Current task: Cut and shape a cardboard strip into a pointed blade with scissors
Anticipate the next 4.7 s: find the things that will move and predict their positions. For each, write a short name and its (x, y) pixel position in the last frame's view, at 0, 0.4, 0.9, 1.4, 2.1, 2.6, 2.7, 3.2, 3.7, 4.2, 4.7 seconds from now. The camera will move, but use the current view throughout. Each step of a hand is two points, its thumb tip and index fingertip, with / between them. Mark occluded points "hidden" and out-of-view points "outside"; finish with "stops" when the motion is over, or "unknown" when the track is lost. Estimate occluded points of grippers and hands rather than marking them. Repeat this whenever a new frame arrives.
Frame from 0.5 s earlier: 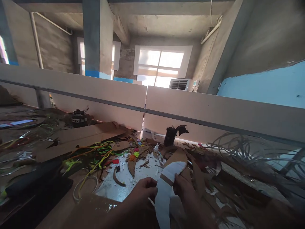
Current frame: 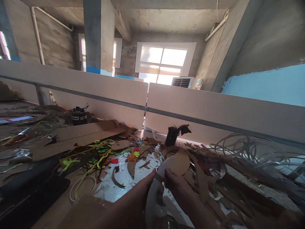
curved cardboard strip with white facing: (154, 188) (155, 172) (165, 166) (169, 164) (170, 164) (169, 165) stops
right hand: (166, 170)/(163, 177) (158, 170)/(158, 174) (169, 163)/(166, 166) (173, 163)/(171, 165) (172, 162)/(172, 168) (173, 163)/(171, 167) (173, 163)/(172, 168) stops

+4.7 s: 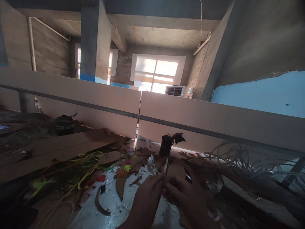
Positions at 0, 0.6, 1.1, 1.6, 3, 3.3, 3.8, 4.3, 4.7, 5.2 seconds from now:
left hand: (162, 180)/(168, 175) (162, 180)/(168, 174) (162, 181)/(167, 180) (165, 180)/(170, 181) (169, 185)/(167, 173) stops
right hand: (167, 182)/(167, 189) (166, 182)/(165, 189) (166, 184)/(165, 190) (168, 179)/(170, 185) stops

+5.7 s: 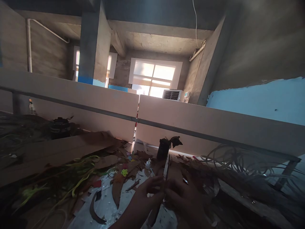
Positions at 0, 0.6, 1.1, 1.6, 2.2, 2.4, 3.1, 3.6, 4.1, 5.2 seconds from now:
curved cardboard strip with white facing: (163, 190) (162, 190) (162, 190) (162, 193) (153, 192) (151, 192) (159, 197) (160, 198) (163, 188) (163, 186)
left hand: (166, 193)/(164, 178) (166, 193)/(164, 179) (167, 193)/(163, 179) (165, 189)/(164, 179) (155, 179)/(164, 182) (153, 177)/(162, 178) (162, 195)/(165, 186) (163, 199)/(165, 187) (163, 186)/(163, 178) (163, 191)/(165, 179)

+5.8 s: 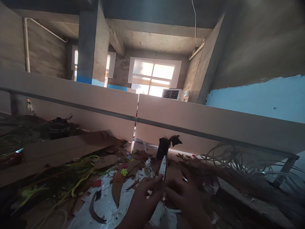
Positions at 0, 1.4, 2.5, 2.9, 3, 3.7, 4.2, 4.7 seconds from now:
curved cardboard strip with white facing: (163, 186) (162, 188) (160, 191) (159, 193) (159, 194) (160, 198) stops
left hand: (161, 188)/(163, 177) (163, 190)/(164, 178) (163, 191)/(168, 180) (162, 191)/(166, 196) (161, 190)/(166, 198) (162, 192)/(166, 200) stops
right hand: (166, 188)/(168, 188) (165, 186)/(166, 190) (166, 185)/(167, 191) (166, 189)/(165, 193) (166, 189)/(165, 195) stops

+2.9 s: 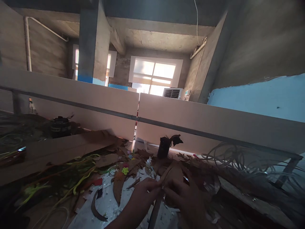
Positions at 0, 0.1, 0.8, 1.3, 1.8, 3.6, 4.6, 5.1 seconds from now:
curved cardboard strip with white facing: (160, 192) (160, 193) (161, 196) (160, 196) (161, 196) (155, 190) (163, 198) (168, 200)
left hand: (163, 190)/(167, 195) (162, 189)/(167, 197) (163, 191)/(167, 199) (160, 192)/(165, 200) (163, 190)/(166, 200) (153, 176)/(156, 174) (160, 176)/(156, 170) (164, 182)/(165, 177)
right hand: (168, 188)/(166, 192) (167, 188)/(166, 194) (166, 190)/(165, 197) (164, 191)/(164, 197) (167, 191)/(165, 195) (166, 185)/(167, 187) outside unknown

